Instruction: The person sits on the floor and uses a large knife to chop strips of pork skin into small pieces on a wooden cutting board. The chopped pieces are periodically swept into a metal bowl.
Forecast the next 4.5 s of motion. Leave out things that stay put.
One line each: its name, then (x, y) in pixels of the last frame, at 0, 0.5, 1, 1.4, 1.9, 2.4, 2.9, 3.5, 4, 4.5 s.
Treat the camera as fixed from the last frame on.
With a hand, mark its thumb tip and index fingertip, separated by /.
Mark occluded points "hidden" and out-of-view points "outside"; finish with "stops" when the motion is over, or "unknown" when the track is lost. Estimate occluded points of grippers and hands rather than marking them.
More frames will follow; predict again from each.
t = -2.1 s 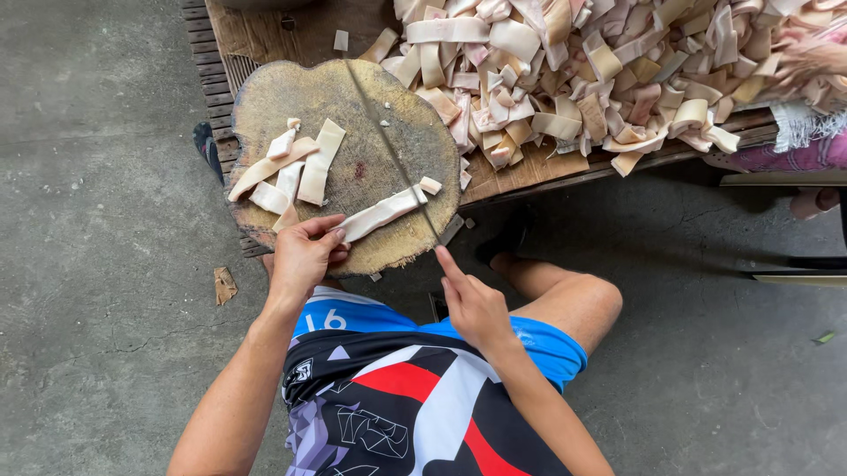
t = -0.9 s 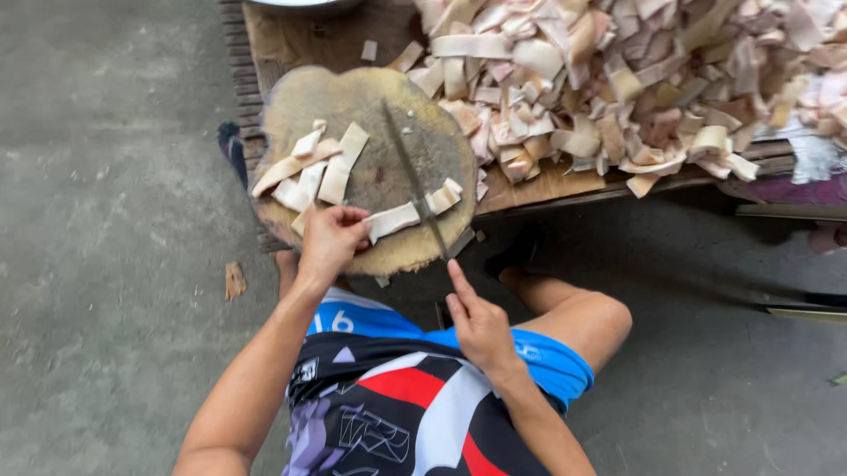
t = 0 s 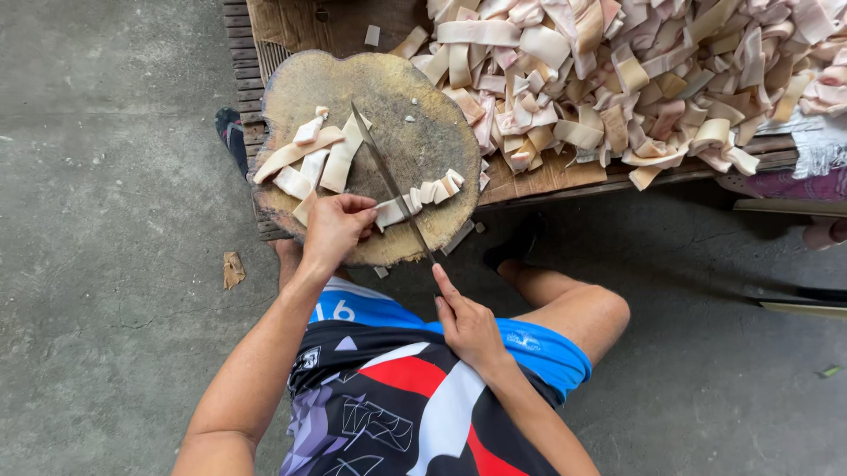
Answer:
large long-bladed knife: (401, 201) (390, 200) (531, 178) (491, 219) (474, 217) (470, 219) (469, 200) (464, 164) (431, 188) (544, 196)
long white pork skin strip: (408, 204) (411, 200) (434, 192) hidden hidden hidden hidden hidden hidden hidden
short pork skin strip: (310, 128) (310, 128) (310, 128) (310, 128) (338, 104) (357, 147) (435, 223) (434, 220) (437, 221) (434, 214)
left hand: (376, 212)/(376, 208) (376, 212)/(376, 209) (459, 187)/(446, 167) outside (337, 124)/(326, 116) (336, 147)/(352, 135) (423, 215)/(420, 208) (435, 237)/(416, 227) (416, 248)/(398, 215) (434, 206)/(434, 201)
right hand: (437, 301)/(437, 260) (429, 303)/(428, 262) (515, 306)/(541, 264) (494, 305)/(508, 267) (484, 297)/(495, 259) (482, 301)/(492, 264) (475, 304)/(488, 266) (483, 308)/(502, 267) (450, 289)/(458, 252) (523, 311)/(550, 272)

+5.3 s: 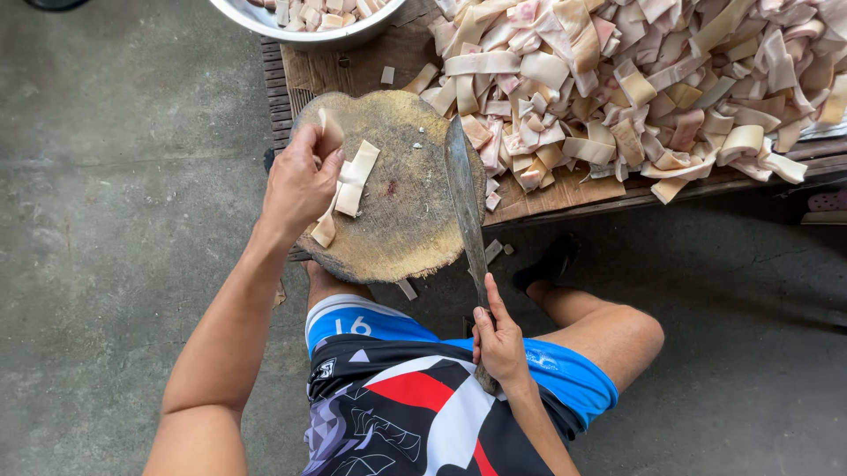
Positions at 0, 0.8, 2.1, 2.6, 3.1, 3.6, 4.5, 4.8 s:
large long-bladed knife: (471, 235) (437, 206) (443, 186) (429, 189) (409, 192) (461, 180) (481, 230) (473, 228)
long pinkish-tan pork skin strip: (327, 136) (409, 221) (379, 233) (370, 237) (360, 236) (384, 214) hidden hidden
left hand: (338, 151)/(331, 144) (397, 235)/(396, 226) (378, 247)/(383, 241) (383, 246)/(383, 241) (376, 242)/(373, 225) (434, 233)/(402, 194) unknown
right hand: (477, 312)/(489, 275) (458, 306)/(462, 267) (473, 321)/(480, 283) (460, 323)/(467, 285) (452, 326)/(457, 289) (478, 310)/(492, 267) (489, 315)/(500, 277) (481, 313)/(493, 276)

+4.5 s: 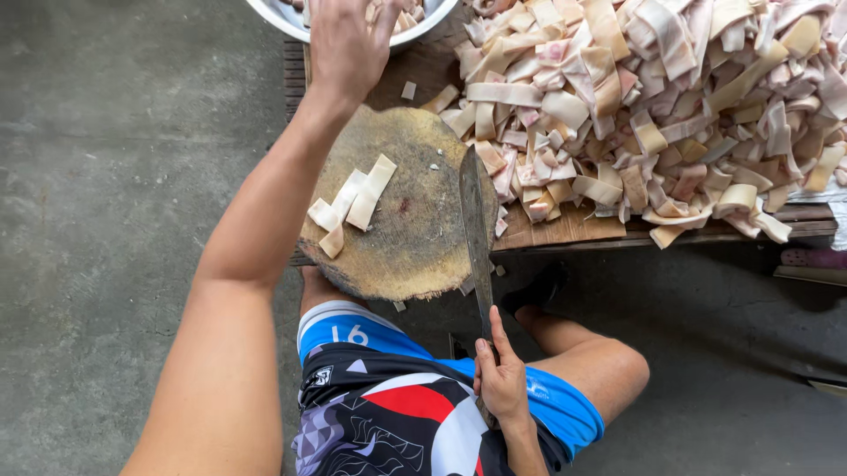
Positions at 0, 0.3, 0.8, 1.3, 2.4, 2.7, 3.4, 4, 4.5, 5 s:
large long-bladed knife: (478, 258) (470, 256) (465, 244) (439, 208) (401, 230) (419, 212) (384, 238) (495, 233) (411, 252) (429, 218)
wide cream pork skin strip: (371, 192) (368, 188) (440, 241) (406, 251) (399, 256) (397, 256) (408, 248) (433, 244) (442, 231) (442, 231)
narrow white pork skin strip: (347, 196) (347, 196) (347, 196) (347, 196) (347, 196) (347, 196) (347, 196) (347, 196) (339, 174) (393, 266)
right hand: (480, 344)/(493, 306) (472, 342)/(486, 305) (470, 337)/(483, 302) (468, 337)/(476, 304) (444, 336)/(443, 299) (455, 344)/(459, 307) (425, 344)/(424, 303) (498, 349)/(515, 307) (457, 361)/(457, 322) (466, 342)/(472, 302)

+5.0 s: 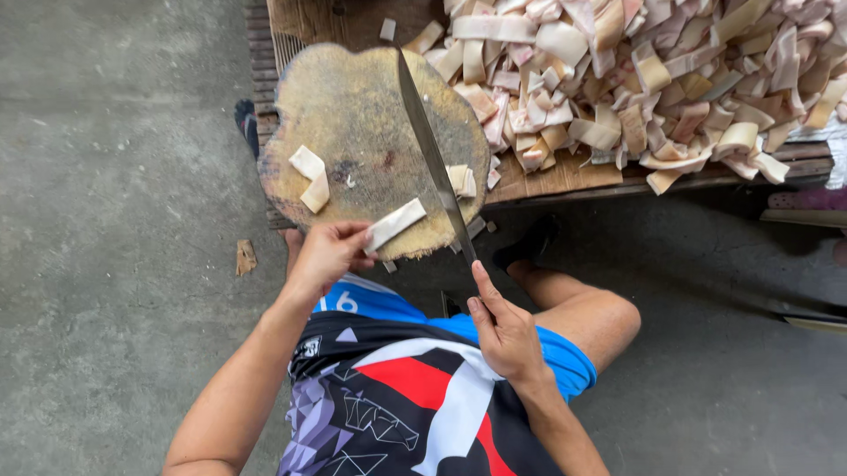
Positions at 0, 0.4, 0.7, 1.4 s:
large long-bladed knife: (438, 172) (409, 194) (420, 172) (392, 206)
left hand: (371, 232)/(376, 227) (367, 236)/(362, 226) stops
right hand: (473, 303)/(481, 262) (448, 295)/(448, 258) (459, 310)/(463, 274) (440, 301)/(435, 264)

